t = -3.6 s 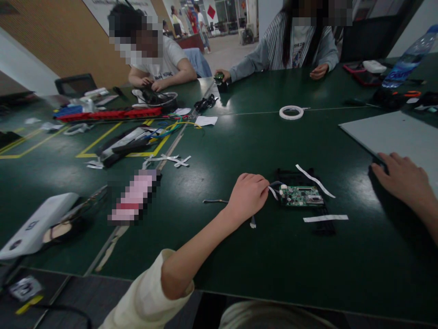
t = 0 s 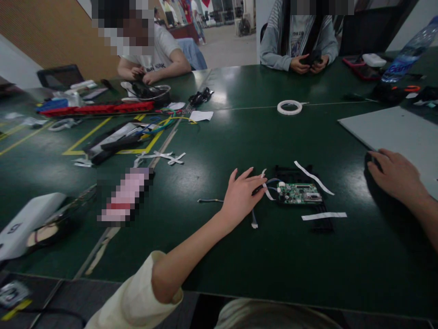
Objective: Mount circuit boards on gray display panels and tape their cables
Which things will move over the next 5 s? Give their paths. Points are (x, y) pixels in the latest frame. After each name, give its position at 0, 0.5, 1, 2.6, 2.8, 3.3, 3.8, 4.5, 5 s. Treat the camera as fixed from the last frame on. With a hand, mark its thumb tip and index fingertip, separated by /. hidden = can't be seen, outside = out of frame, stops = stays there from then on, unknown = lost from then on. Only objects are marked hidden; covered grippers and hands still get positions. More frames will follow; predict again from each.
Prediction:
green circuit board in black bracket with cables: (299, 194) (299, 194) (299, 194) (279, 184) (272, 180) (271, 180) (270, 176) (272, 179) (278, 185)
gray display panel: (400, 139) (400, 139) (400, 139) (416, 150) (408, 153) (383, 172) (336, 189) (301, 196) (304, 197)
white tape strip: (314, 178) (314, 178) (314, 178) (296, 164) (288, 161) (289, 161) (288, 156) (289, 161) (295, 169)
white tape strip: (324, 216) (324, 216) (324, 216) (308, 203) (300, 197) (301, 200) (302, 197) (302, 200) (306, 205)
left hand: (264, 189)/(268, 181) (266, 186)/(252, 154) (268, 193)/(255, 159) (270, 202)/(266, 159) (263, 199)/(258, 157) (263, 200)/(259, 155) (260, 199)/(254, 152) (265, 203)/(258, 156) (270, 207)/(267, 167)

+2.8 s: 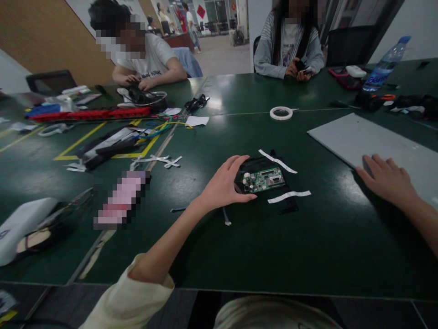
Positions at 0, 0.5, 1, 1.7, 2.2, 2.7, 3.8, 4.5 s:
green circuit board in black bracket with cables: (264, 179) (263, 179) (262, 175) (263, 179) (270, 184) (270, 177) (278, 175) (277, 177)
gray display panel: (383, 154) (361, 170) (319, 185) (288, 191) (290, 192) (288, 185) stops
white tape strip: (278, 162) (279, 161) (278, 158) (279, 162) (285, 169) (284, 162) (293, 166) (291, 166)
white tape strip: (289, 195) (290, 197) (290, 194) (290, 197) (294, 202) (294, 193) (298, 194) (297, 196)
left hand: (256, 197)/(250, 158) (255, 198)/(251, 157) (253, 196)/(247, 154) (257, 200)/(250, 158) (262, 205)/(259, 168) (264, 196)/(259, 164) (270, 190)/(270, 161) (269, 194)/(269, 162)
right hand: (358, 170)/(363, 160) (331, 193)/(328, 171) (298, 216)/(288, 190) (278, 233)/(267, 204) (279, 233)/(267, 205) (283, 248)/(263, 219) (282, 245)/(259, 230) (281, 249)/(257, 232)

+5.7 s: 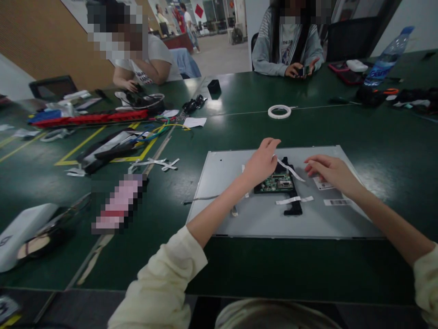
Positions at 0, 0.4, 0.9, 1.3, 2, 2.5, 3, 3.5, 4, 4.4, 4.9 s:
white tape strip: (289, 169) (287, 169) (290, 168) (298, 151) (286, 162) (290, 163) (292, 163) (291, 165) (290, 164) (285, 165) (286, 165)
left hand: (274, 157)/(282, 143) (275, 159)/(280, 140) (275, 162)/(280, 141) (275, 162)/(280, 142) (281, 152)/(282, 153) (281, 154)/(281, 152) (280, 153)/(280, 153) (283, 145)/(282, 137) (278, 151)/(276, 158) stops
right hand: (310, 164)/(304, 164) (297, 178)/(295, 169) (302, 172)/(300, 168) (313, 165)/(311, 162) (300, 173)/(297, 169) (300, 173)/(300, 176) (301, 172)/(304, 179) (300, 175)/(300, 179) (301, 170)/(302, 179) (295, 171)/(301, 179) (295, 171)/(301, 180)

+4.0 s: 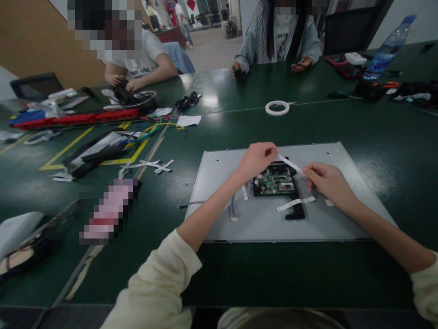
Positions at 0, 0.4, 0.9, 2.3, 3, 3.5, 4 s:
left hand: (278, 151)/(276, 158) (276, 153)/(273, 157) (278, 153)/(274, 155) (273, 153)/(276, 138) (282, 189)/(287, 180) stops
right hand: (303, 170)/(304, 180) (296, 171)/(303, 179) (296, 171)/(302, 180) (311, 178)/(312, 182) (309, 205)/(303, 201) (307, 205)/(302, 201) (310, 199)/(310, 200)

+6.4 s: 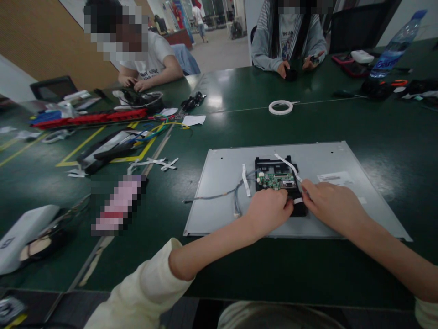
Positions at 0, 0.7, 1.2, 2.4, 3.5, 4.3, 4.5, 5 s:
white tape strip: (298, 200) (298, 202) (284, 205) stops
white tape strip: (245, 181) (245, 181) (244, 179) (239, 178) (289, 186) (286, 193) (284, 189) (282, 184)
left hand: (290, 201)/(282, 204) (271, 204)/(270, 209) (239, 159)/(238, 156) (237, 175)/(240, 170) (281, 180)/(289, 181) (281, 194)/(276, 198) (279, 193)/(282, 195) (270, 181)/(270, 188)
right hand: (307, 194)/(310, 193) (320, 189)/(326, 194) (313, 181)/(314, 182) (289, 203)/(278, 190) (300, 198)/(293, 194) (291, 201)/(285, 198) (293, 198)/(288, 198) (296, 196)/(288, 192)

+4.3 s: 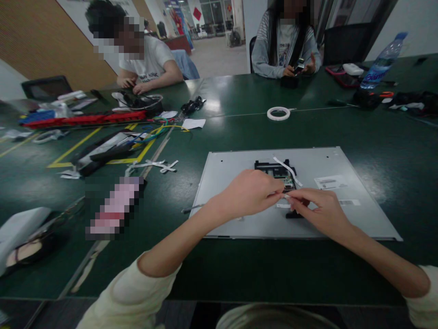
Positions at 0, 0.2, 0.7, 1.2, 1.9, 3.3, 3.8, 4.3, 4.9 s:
white tape strip: (286, 195) (284, 190) (283, 186) (283, 181) (273, 178) (245, 183) stops
left hand: (282, 195)/(277, 199) (280, 193)/(282, 196) (271, 182)/(271, 189) (280, 168)/(282, 167) (272, 175)/(271, 171) (244, 182)/(249, 179) (239, 187)/(246, 184) (242, 185)/(248, 183) (245, 181)/(246, 183)
right hand: (291, 202)/(285, 199) (293, 199)/(288, 199) (296, 197)/(288, 193) (294, 193)/(289, 193) (292, 196)/(282, 192) (283, 217)/(268, 201) (255, 231)/(243, 221) (253, 230)/(243, 209) (253, 228)/(243, 210)

